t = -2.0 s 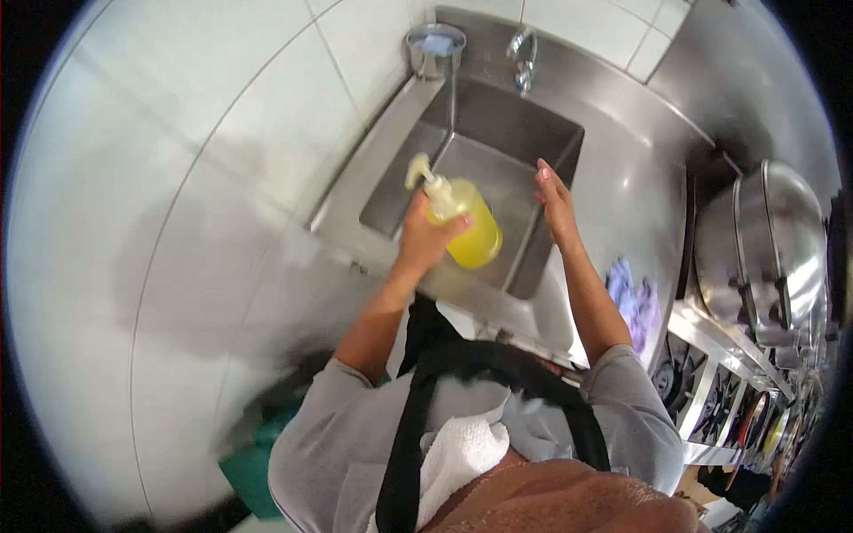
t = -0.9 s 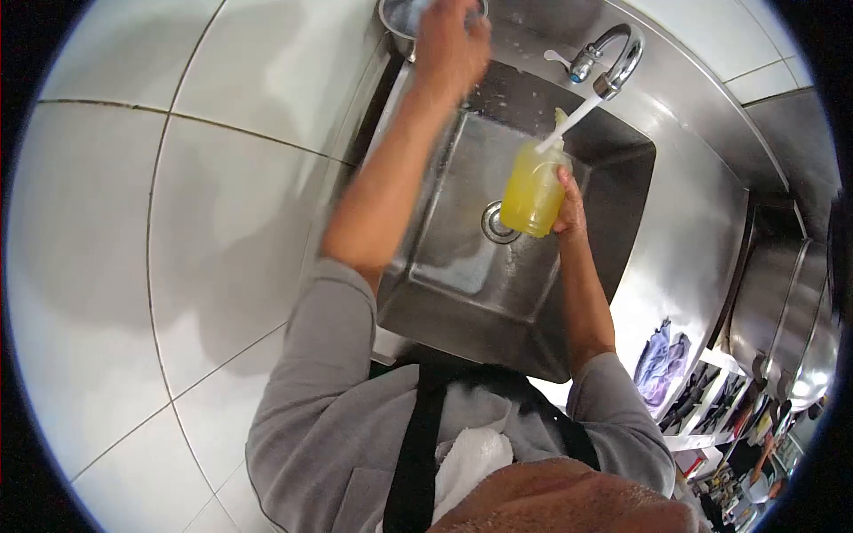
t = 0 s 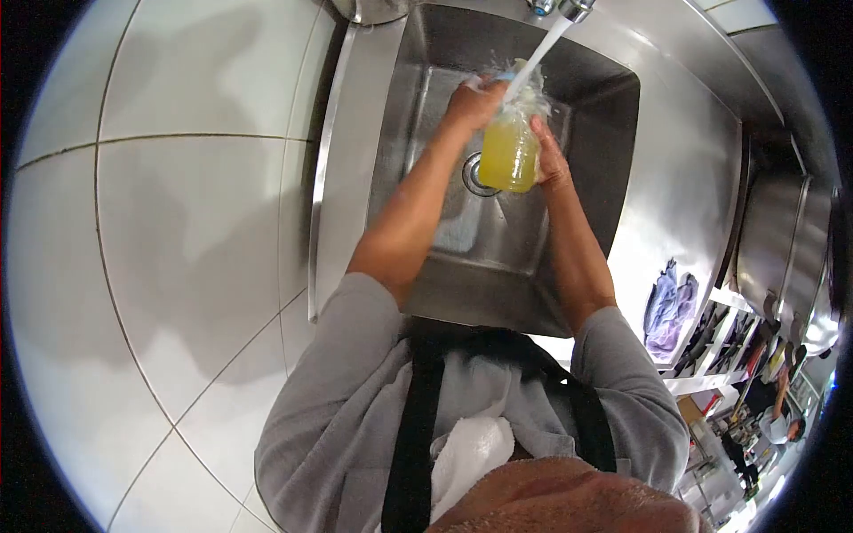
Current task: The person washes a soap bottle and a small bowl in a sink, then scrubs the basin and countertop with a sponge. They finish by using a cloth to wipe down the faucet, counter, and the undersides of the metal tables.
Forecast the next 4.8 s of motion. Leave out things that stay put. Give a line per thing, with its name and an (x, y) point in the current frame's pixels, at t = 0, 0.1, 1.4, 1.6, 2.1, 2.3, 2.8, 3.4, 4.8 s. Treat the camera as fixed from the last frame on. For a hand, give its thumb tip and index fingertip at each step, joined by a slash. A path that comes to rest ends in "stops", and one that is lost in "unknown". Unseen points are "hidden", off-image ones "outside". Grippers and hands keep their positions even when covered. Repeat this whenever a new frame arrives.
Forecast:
yellow soap pump bottle: (510, 147) (516, 144) (505, 139) (522, 145) (492, 128) (486, 139) (495, 164) (500, 157) (497, 106)
blue and green sponge: (501, 80) (483, 115) (502, 94) (525, 94) (457, 133) (454, 85) (532, 111) hidden hidden
left hand: (507, 96)/(503, 87) (499, 81)/(507, 86) (517, 107)/(497, 76) (535, 108)/(517, 85) (457, 105)/(474, 104) (478, 86)/(468, 79) (520, 118)/(518, 101) (489, 87)/(494, 97) (499, 85)/(486, 67)
right hand: (538, 117)/(514, 115) (547, 115)/(517, 114) (521, 103)/(498, 103) (547, 99)/(517, 92) (527, 97)/(499, 94) (500, 106)/(488, 108) (507, 126)/(490, 120) (525, 124)/(499, 129) (526, 123)/(511, 105)

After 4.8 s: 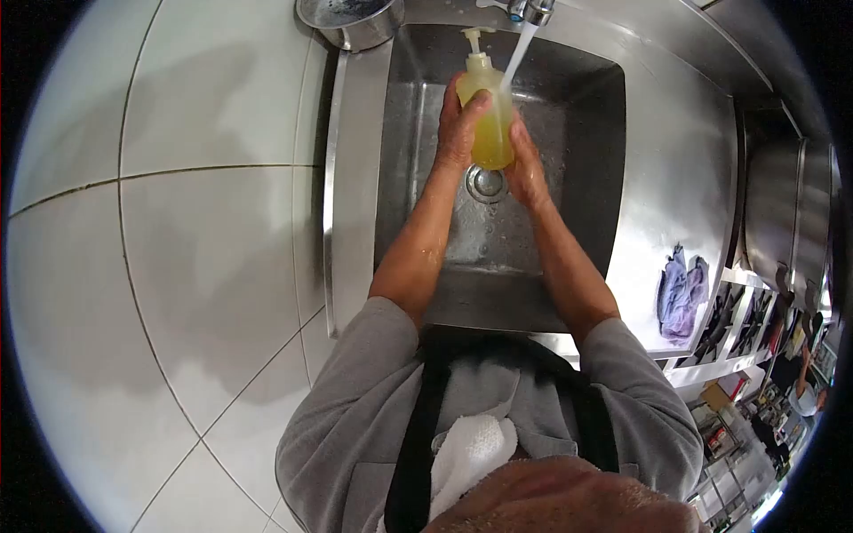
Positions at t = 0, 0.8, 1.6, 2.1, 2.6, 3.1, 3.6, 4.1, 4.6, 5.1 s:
yellow soap pump bottle: (486, 115) (504, 111) (521, 100) (679, 69) stops
blue and green sponge: hidden hidden hidden (491, 106) (491, 106) (491, 106) (467, 127) (458, 130) (447, 43) outside
small metal pot: (352, 17) (352, 17) (352, 17) (358, 7) (542, 166) (683, 196) (688, 202) (683, 192) (686, 194) (688, 200)
left hand: (484, 95)/(472, 79) (475, 83)/(484, 93) (485, 104)/(476, 96) (333, 18)/(333, 34) (498, 153)/(491, 158) (556, 150)/(539, 150) (471, 139)/(466, 123) (473, 124)/(440, 105) (451, 53)/(442, 43) outside
right hand: (515, 128)/(501, 112) (519, 78)/(505, 86) (509, 100)/(541, 82) (677, 59)/(707, 61) (699, 149)/(696, 145) (699, 239)/(696, 234) (684, 226)/(700, 231) stops

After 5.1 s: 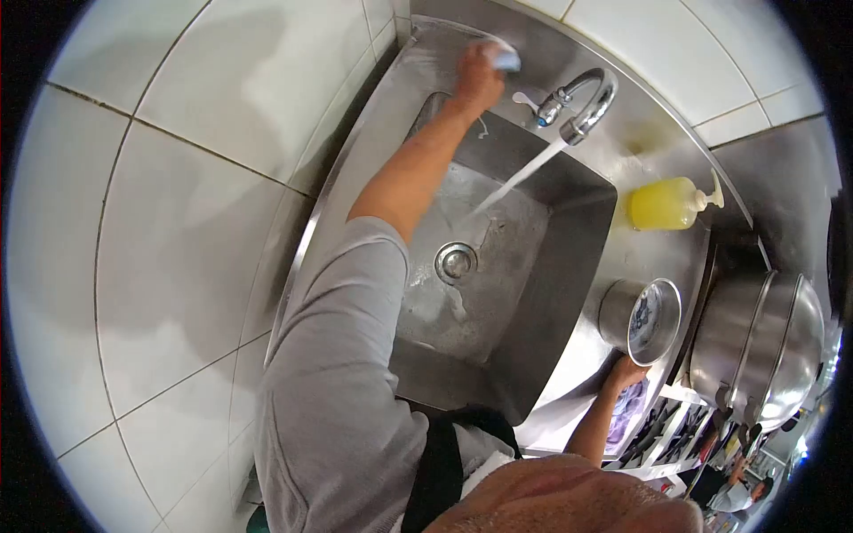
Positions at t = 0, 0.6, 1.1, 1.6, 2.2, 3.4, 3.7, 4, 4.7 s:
blue and green sponge: (504, 59) (506, 4) (435, 97) (318, 347) (392, 296) (376, 279) (373, 275) (483, 391) (541, 296)
small metal pot: (642, 320) (643, 321) (645, 312) (641, 302) (637, 298) (621, 326) (626, 323) (631, 321) (642, 314)
left hand: (489, 61)/(488, 46) (493, 23)/(499, 10) (423, 96)/(429, 81) (325, 366)/(325, 351) (385, 300)/(397, 281) (399, 216)/(397, 203) (371, 312)/(372, 292) (463, 380)/(461, 374) (536, 307)/(534, 290)

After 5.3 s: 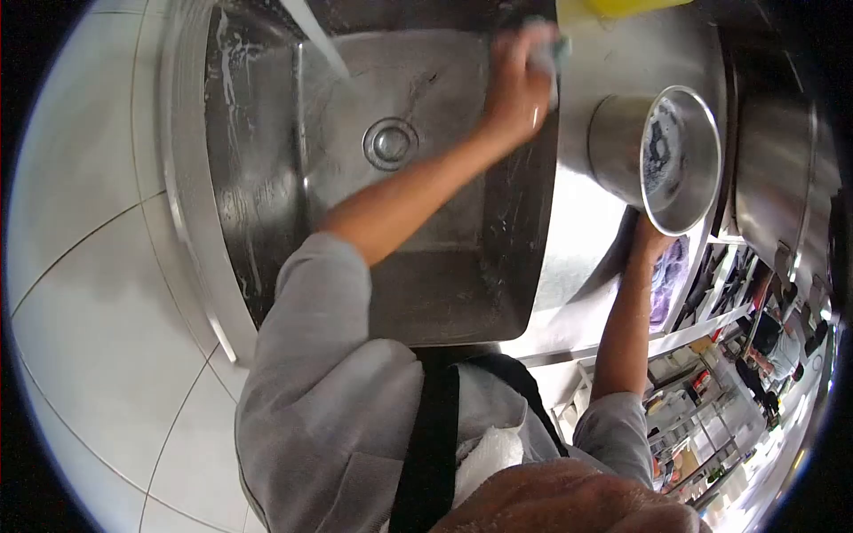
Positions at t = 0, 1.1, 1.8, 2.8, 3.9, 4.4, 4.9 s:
blue and green sponge: (549, 53) (369, 2) hidden (353, 190) stops
small metal pot: (660, 157) (664, 162) (665, 161) (551, 83) (435, 199) (436, 212) (436, 212)
purple cloth: (669, 280) (669, 280) (669, 280) (669, 280) (669, 280) (658, 281) (327, 276)
left hand: (538, 76)/(538, 40) outside (467, 48)/(460, 31) (336, 217)/(333, 199) (356, 16)/(364, 10) (364, 96)/(369, 84) (300, 282)/(343, 262)
right hand: (650, 191)/(681, 185) (656, 194)/(683, 190) (653, 191)/(682, 187) (601, 144)/(595, 146) (457, 209)/(470, 205) (645, 268)/(673, 256) (401, 426)/(405, 342)

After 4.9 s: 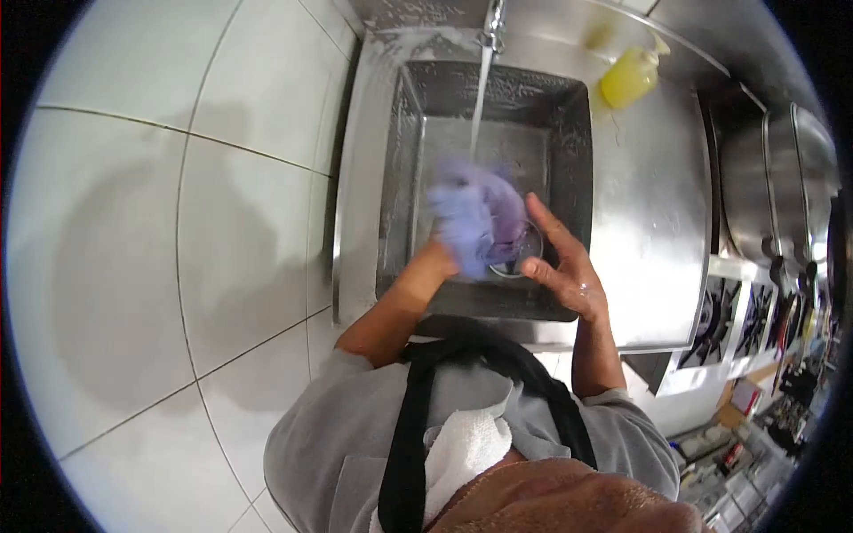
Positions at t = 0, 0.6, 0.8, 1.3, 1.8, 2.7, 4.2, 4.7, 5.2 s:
purple cloth: (477, 217) (462, 17) (460, 37) outside outside (425, 6) (383, 327) (402, 257) (405, 29)
left hand: (482, 196)/(500, 194) (453, 31)/(453, 29) (449, 44)/(454, 39) outside (392, 16)/(390, 4) (427, 4)/(421, 0) (413, 337)/(400, 336) (337, 214)/(352, 203) (426, 33)/(429, 27)
right hand: (527, 261)/(534, 208) (621, 191)/(635, 181) (622, 189)/(636, 182) (622, 191)/(634, 181) (628, 195)/(637, 184) (631, 200)/(645, 195) (622, 200)/(635, 193) (625, 200)/(638, 191) (623, 189)/(636, 181)

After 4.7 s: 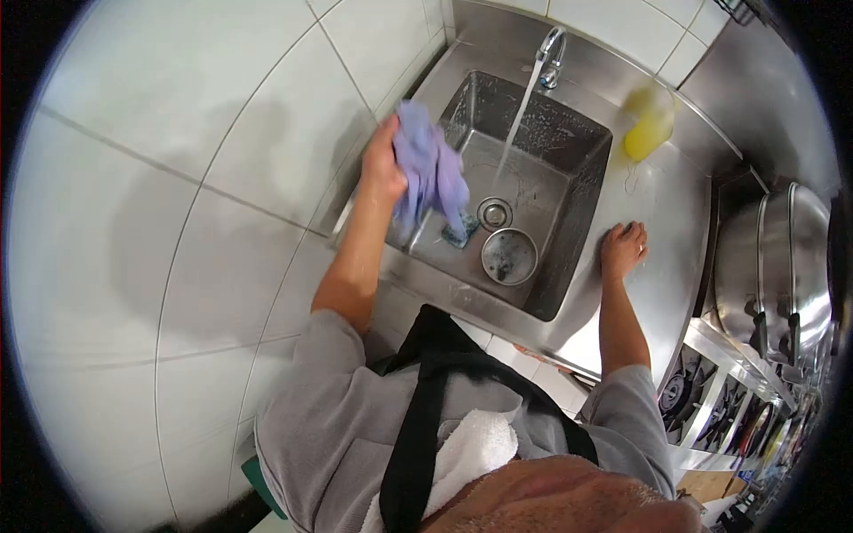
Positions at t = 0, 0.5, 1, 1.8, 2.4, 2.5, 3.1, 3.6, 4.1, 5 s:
small metal pot: (509, 256) (509, 256) (509, 256) (509, 256) (509, 256) (509, 256) (510, 267) (511, 256) (489, 174) (483, 36)
purple cloth: (428, 169) (487, 47) (469, 26) (445, 71) (369, 217) (372, 199) (464, 44) (519, 80) (398, 124) (407, 156)
left hand: (395, 117)/(409, 116) (502, 56)/(506, 54) (487, 19)/(485, 16) (448, 91)/(459, 84) (373, 251)/(381, 243) (377, 225)/(385, 215) (495, 55)/(497, 47) (515, 99)/(529, 102) (392, 118)/(404, 108) (400, 163)/(412, 148)
right hand: (621, 227)/(635, 224) (622, 216)/(635, 214) (622, 216)/(634, 215) (623, 220)/(635, 218) (553, 212)/(562, 202) (532, 226)/(542, 223) (525, 284)/(529, 284) (528, 271)/(529, 272) (523, 190)/(521, 195) (496, 69)/(496, 72)

